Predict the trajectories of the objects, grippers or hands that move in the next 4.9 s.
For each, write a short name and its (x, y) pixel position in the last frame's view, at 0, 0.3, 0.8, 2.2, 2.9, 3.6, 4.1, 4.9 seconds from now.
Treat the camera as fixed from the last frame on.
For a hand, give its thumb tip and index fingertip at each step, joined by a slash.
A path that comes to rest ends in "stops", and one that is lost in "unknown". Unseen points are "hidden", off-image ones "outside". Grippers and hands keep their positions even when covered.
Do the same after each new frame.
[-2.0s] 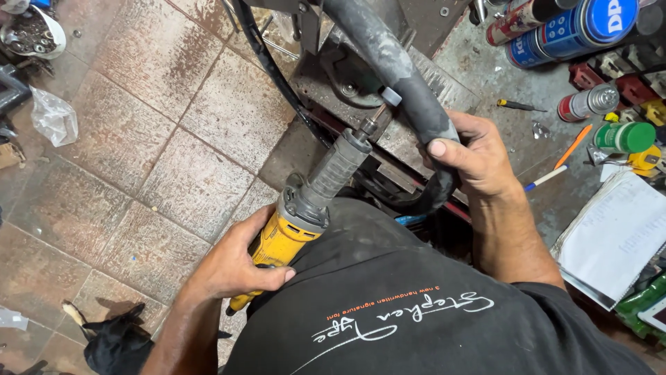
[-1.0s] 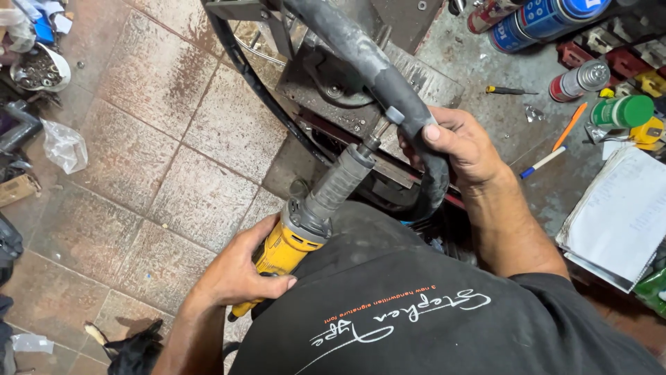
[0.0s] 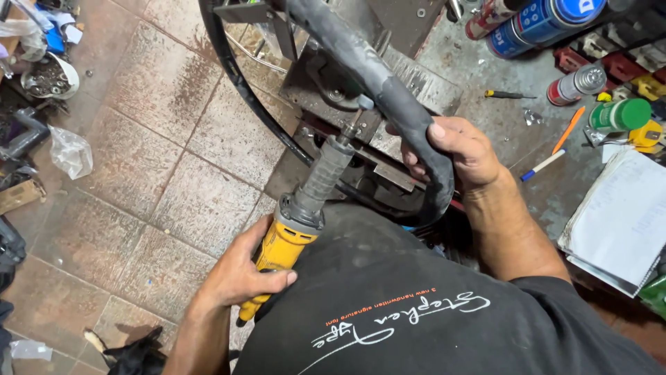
yellow and grey die grinder: (299, 216) (305, 216) (290, 214) (559, 210) (568, 206) stops
black bicycle inner tube: (396, 100) (404, 99) (371, 89) (292, 85) (326, 100) (340, 100) (426, 163) (382, 117)
left hand: (294, 277)/(295, 220) (295, 276)/(294, 218) (282, 277)/(286, 216) (319, 234)/(314, 234) (296, 162)/(299, 108) (369, 157)/(411, 145) (387, 125)/(408, 113) unknown
right hand: (436, 127)/(408, 137) (435, 134)/(411, 141) (392, 132)/(387, 101) (551, 196)/(562, 217) (339, 165)/(354, 149) (405, 193)/(416, 168) (460, 227)/(466, 198) unknown

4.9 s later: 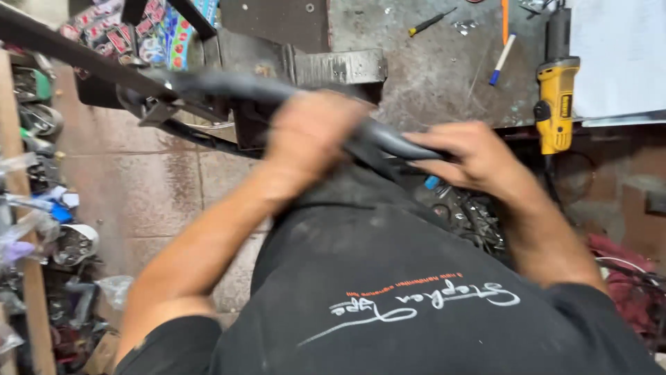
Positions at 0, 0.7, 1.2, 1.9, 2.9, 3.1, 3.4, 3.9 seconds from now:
black bicycle inner tube: (330, 116) (270, 106) (310, 124) (294, 119) stops
small red and white glue can: outside outside outside outside (422, 226) (435, 209) (483, 141) (484, 51)
metal screw cap with glue brush: hidden hidden hidden outside (360, 205) (358, 192) (385, 156) (391, 123)

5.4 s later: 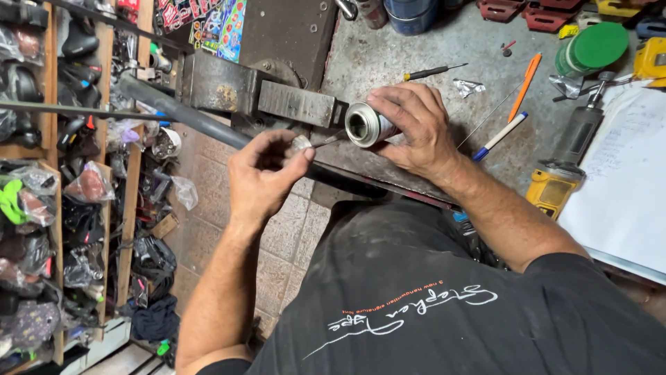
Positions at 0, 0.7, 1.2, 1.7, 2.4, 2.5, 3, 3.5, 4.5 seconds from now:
black bicycle inner tube: (213, 127) (213, 127) (196, 126) (192, 127) (189, 127) (190, 127) (191, 129) (198, 128) (202, 132)
small red and white glue can: (375, 124) (410, 123) (399, 119) stops
metal screw cap with glue brush: (302, 147) (188, 188) (145, 156) (153, 147) (160, 145) (158, 145) (153, 143) (145, 140) (143, 140)
left hand: (312, 152)/(294, 137) (204, 196)/(195, 175) (160, 164)/(131, 146) (166, 154)/(149, 139) (168, 154)/(158, 137) (164, 153)/(154, 136) (160, 151)/(152, 135) (156, 145)/(141, 127) (148, 144)/(147, 141)
right hand: (362, 142)/(368, 100) (363, 129)/(387, 93) (233, 153)/(231, 128) (232, 151)/(229, 128) (233, 152)/(228, 133) (234, 151)/(227, 134) (234, 151)/(225, 132) (238, 157)/(237, 131) (235, 159)/(239, 138)

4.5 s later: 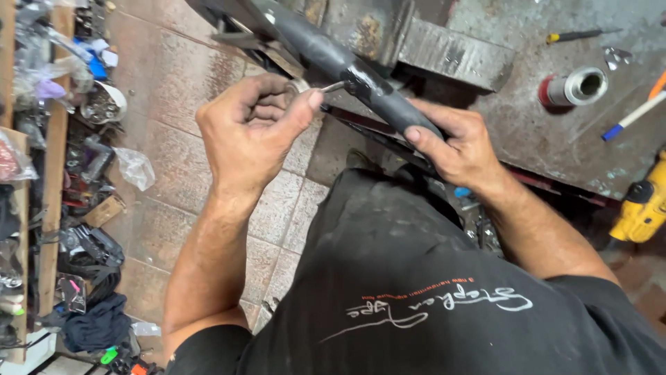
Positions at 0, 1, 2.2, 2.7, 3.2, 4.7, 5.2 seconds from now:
black bicycle inner tube: (366, 85) (363, 80) (369, 81) (377, 79) (371, 85) (379, 95) (383, 98)
metal screw cap with glue brush: (302, 92) (331, 102) (301, 89) (325, 105) (312, 103) (345, 118) (339, 119)
left hand: (322, 99)/(299, 95) (347, 110)/(321, 98) (321, 96)/(295, 88) (332, 108)/(313, 98) (327, 111)/(305, 97) (363, 136)/(346, 108) (357, 132)/(343, 110)
right hand: (411, 129)/(406, 99) (408, 134)/(411, 98) (419, 131)/(414, 101) (432, 121)/(412, 111) (415, 141)/(415, 107) (422, 137)/(432, 112) (421, 140)/(433, 111)

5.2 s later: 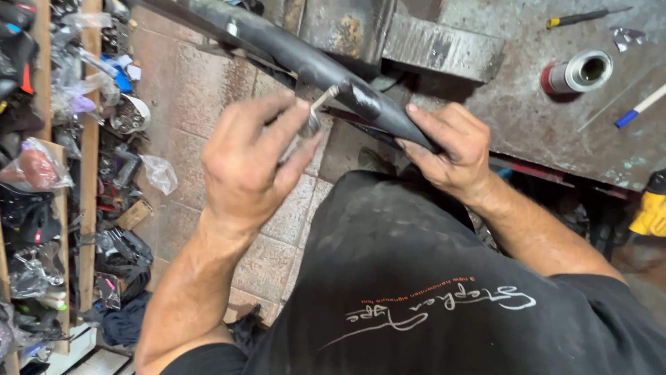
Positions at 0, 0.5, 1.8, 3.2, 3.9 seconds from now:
black bicycle inner tube: (359, 98) (359, 93) (368, 81) (347, 94) (347, 94)
small red and white glue can: (571, 74) (571, 74) (571, 74) (595, 109) (503, 232)
metal screw cap with glue brush: (308, 121) (309, 118) (285, 140) (579, 92) (473, 223)
left hand: (326, 133)/(311, 112) (325, 132)/(312, 110) (301, 152)/(277, 129) (612, 94)/(565, 87) (469, 243)/(487, 217)
right hand: (402, 137)/(411, 107) (403, 141)/(414, 102) (408, 122)/(404, 102) (555, 127)/(601, 74) (472, 245)/(488, 192)

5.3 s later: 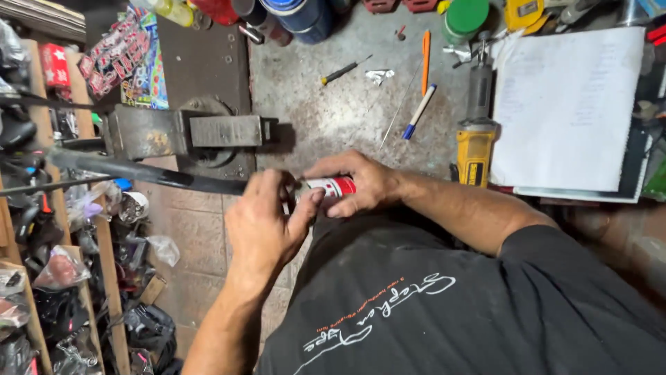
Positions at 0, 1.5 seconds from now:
small red and white glue can: (331, 190) (367, 86)
metal screw cap with glue brush: (297, 194) (367, 79)
left hand: (312, 200)/(295, 186) (269, 198)/(259, 177)
right hand: (336, 212)/(309, 179) (361, 112)/(370, 68)

